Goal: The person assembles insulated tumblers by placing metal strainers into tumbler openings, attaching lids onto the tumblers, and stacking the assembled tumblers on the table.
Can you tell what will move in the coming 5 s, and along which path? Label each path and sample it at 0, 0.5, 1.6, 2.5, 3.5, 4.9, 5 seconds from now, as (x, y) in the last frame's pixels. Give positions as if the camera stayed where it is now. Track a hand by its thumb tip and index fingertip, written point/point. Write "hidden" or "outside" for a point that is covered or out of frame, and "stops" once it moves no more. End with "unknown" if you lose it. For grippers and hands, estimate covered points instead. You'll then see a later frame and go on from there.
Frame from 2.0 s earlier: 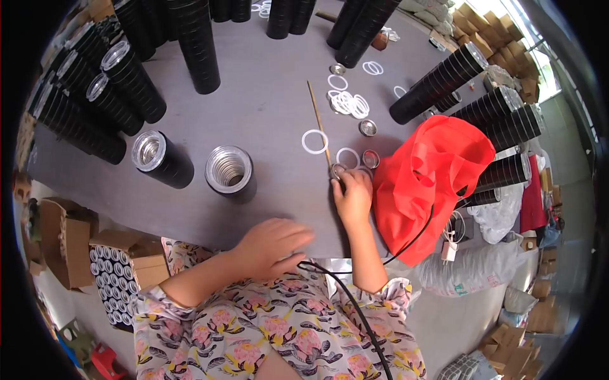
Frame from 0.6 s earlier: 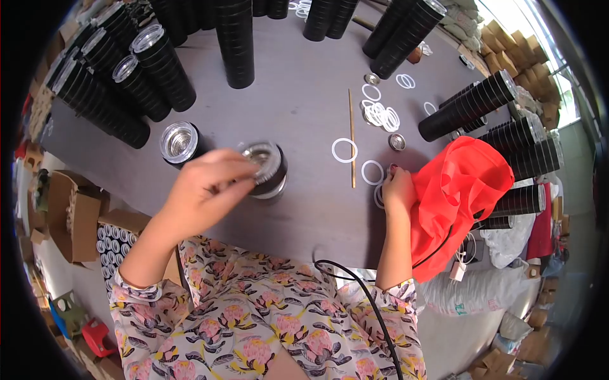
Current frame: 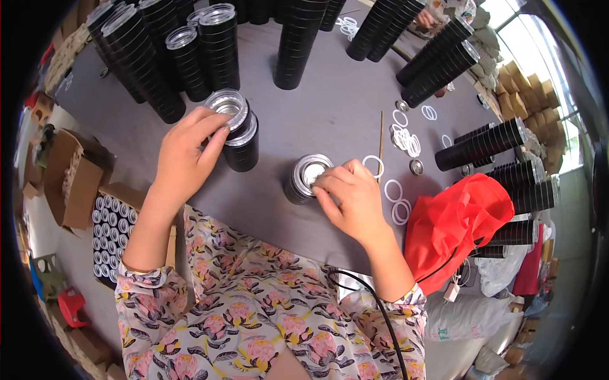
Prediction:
metal strainer: (416, 167) (416, 167) (416, 167) hidden hidden (411, 142) (411, 140)
pile of white rings: (406, 141) (406, 141) (406, 141) (406, 141) (411, 134) (408, 158) (408, 158)
left hand: (223, 130)/(226, 120) (234, 129)/(236, 115) (225, 151)/(239, 104) (300, 207)/(313, 187) (303, 205)/(315, 188) (308, 190)/(311, 184) (303, 180)/(308, 174)
right hand: (319, 191)/(319, 183) (314, 202)/(309, 182) (339, 122)/(335, 111) (344, 183)/(341, 177) (403, 148)/(408, 141) (409, 145)/(410, 146) (407, 146)/(409, 148)

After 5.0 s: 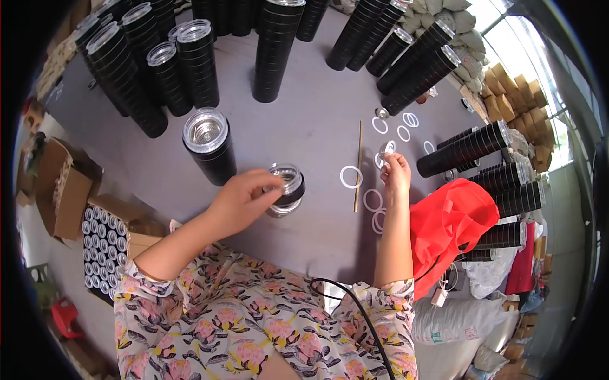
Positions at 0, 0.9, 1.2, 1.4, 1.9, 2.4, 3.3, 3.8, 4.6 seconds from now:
black lid with clear rim: (285, 183) (200, 116) (204, 111) (201, 113) (205, 123) stops
black lid with clear rim: (284, 206) (284, 206) (284, 206) (284, 206) (284, 206) (284, 206) (289, 195) (281, 194) (281, 194)
metal strainer: (285, 179) (201, 114) (205, 109) (201, 111) (206, 123) stops
metal strainer: (388, 149) (271, 201) (269, 197) (267, 195) (267, 194) (273, 197) (289, 196) (363, 201) hidden
left hand: (275, 194)/(281, 187) (191, 139)/(196, 129) (193, 129)/(196, 120) (185, 132)/(190, 122) (190, 149)/(199, 130) (266, 221)/(276, 188) (280, 210)/(283, 202) (324, 230)/(340, 220) (255, 253)/(261, 248)
right hand: (385, 155)/(387, 156) (285, 214)/(285, 202) (281, 216)/(287, 206) (283, 214)/(288, 206) (279, 217)/(280, 197) (285, 220)/(287, 203) (282, 219)/(298, 185) (341, 211)/(330, 193) (441, 198)/(442, 199)

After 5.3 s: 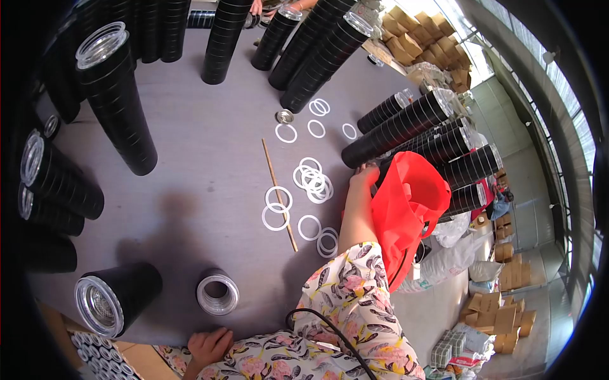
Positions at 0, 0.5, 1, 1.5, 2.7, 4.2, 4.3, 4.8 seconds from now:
handful of metal strainers: hidden hidden hidden hidden hidden (406, 317) (415, 314) (247, 221)
right hand: (370, 183)/(370, 182) (354, 167)/(369, 160) (345, 320)/(339, 319) (347, 308)/(348, 307) (329, 264)/(330, 260) (410, 318)/(398, 309) (416, 320)/(419, 299) (244, 223)/(235, 198)

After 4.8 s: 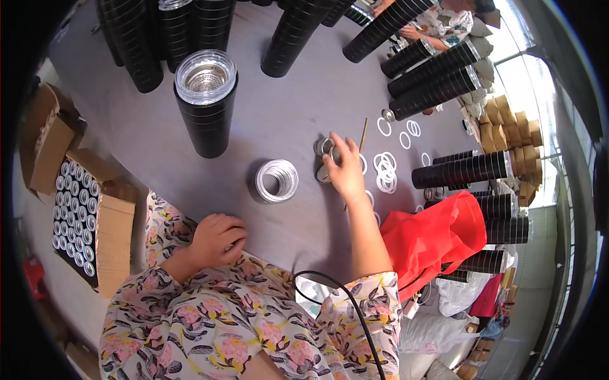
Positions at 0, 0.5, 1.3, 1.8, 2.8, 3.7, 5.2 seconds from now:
handful of metal strainers: hidden hidden hidden hidden hidden (416, 346) (323, 175)
metal strainer: hidden hidden hidden hidden hidden (274, 284) (271, 179)
left hand: (241, 241)/(243, 236) (238, 234)/(244, 229) (305, 309)/(310, 309) (308, 303)/(308, 304) (310, 301)/(313, 302) (272, 300)/(287, 288) (256, 205)/(266, 191)
right hand: (326, 157)/(333, 135) (360, 319)/(351, 326) (325, 304)/(325, 304) (312, 321)/(312, 321) (313, 319)/(311, 320) (433, 339)/(427, 324) (319, 193)/(320, 187)

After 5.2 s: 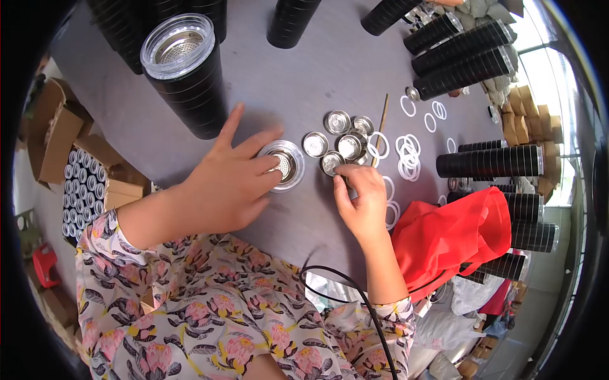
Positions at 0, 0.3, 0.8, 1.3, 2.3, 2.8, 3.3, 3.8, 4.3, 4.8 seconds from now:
black lid with clear rim: (281, 165) (280, 165) (239, 183) (221, 173) (221, 171) (222, 172) hidden hidden hidden hidden
black lid with clear rim: hidden hidden (272, 175) (272, 175) (272, 175) (272, 175) (250, 159) (221, 169) (217, 169) (224, 182)
black lid with clear rim: hidden hidden hidden hidden hidden hidden (272, 184) (272, 184) (289, 167) (215, 173)
handful of metal strainers: (343, 161) (344, 164) (366, 179) stops
metal strainer: (280, 165) (279, 165) (237, 181) (220, 173) (220, 171) (221, 172) hidden hidden hidden hidden
metal strainer: (332, 163) (333, 163) (286, 177) (276, 177) (273, 178) (274, 176) (247, 157) (219, 169) (216, 169) hidden
metal strainer: (315, 144) (315, 144) (315, 144) (315, 144) (315, 144) (315, 144) (324, 141) (278, 183) (297, 167) (227, 173)
left hand: (261, 196)/(274, 179) (265, 192)/(276, 184) (227, 215)/(234, 205) (224, 202)/(231, 187) (216, 197)/(220, 187) (260, 217)/(273, 199) (234, 190)/(243, 178) (212, 198)/(221, 185) (221, 205)/(201, 148) (236, 203)/(210, 147)
right hand: (337, 182)/(339, 174) (332, 177)/(336, 168) (297, 201)/(293, 192) (276, 216)/(280, 192) (283, 201)/(279, 191) (283, 205)/(279, 194) (320, 154)/(324, 148) (277, 214)/(280, 188) (293, 194)/(295, 183) (231, 207)/(223, 176)

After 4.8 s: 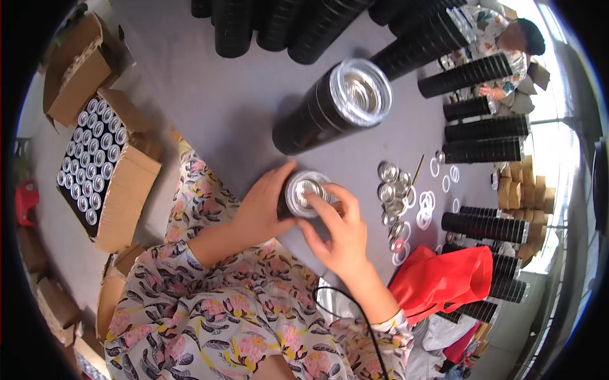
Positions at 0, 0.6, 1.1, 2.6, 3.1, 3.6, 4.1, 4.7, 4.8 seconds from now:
black lid with clear rim: (293, 198) (415, 69) hidden hidden hidden hidden hidden hidden hidden
black lid with clear rim: (308, 194) (452, 66) (388, 70) (486, 67) stops
stack of black lids: (322, 114) (322, 114) (345, 96) (440, 83) stops
stack of black lids: hidden (344, 7) (344, 7) (344, 7) (343, 16) (371, 85) (383, 143) (374, 146) (374, 146)
metal strainer: (308, 194) (468, 68) (388, 70) hidden hidden hidden hidden hidden hidden
left hand: (297, 219)/(291, 163) (401, 124)/(427, 30) (294, 161)/(291, 111) (347, 50)/outside (364, 14)/outside (389, 100)/(402, 63) (391, 174)/(424, 108) (343, 215)/(370, 181) (347, 251)/(377, 241)
right hand: (304, 224)/(310, 197) (409, 117)/(460, 65) (325, 118)/(390, 66) (451, 97)/(472, 99) (300, 63)/(344, 48) (306, 129)/(335, 106) (318, 155)/(367, 133) (374, 195)/(389, 187) (393, 210)/(398, 205)

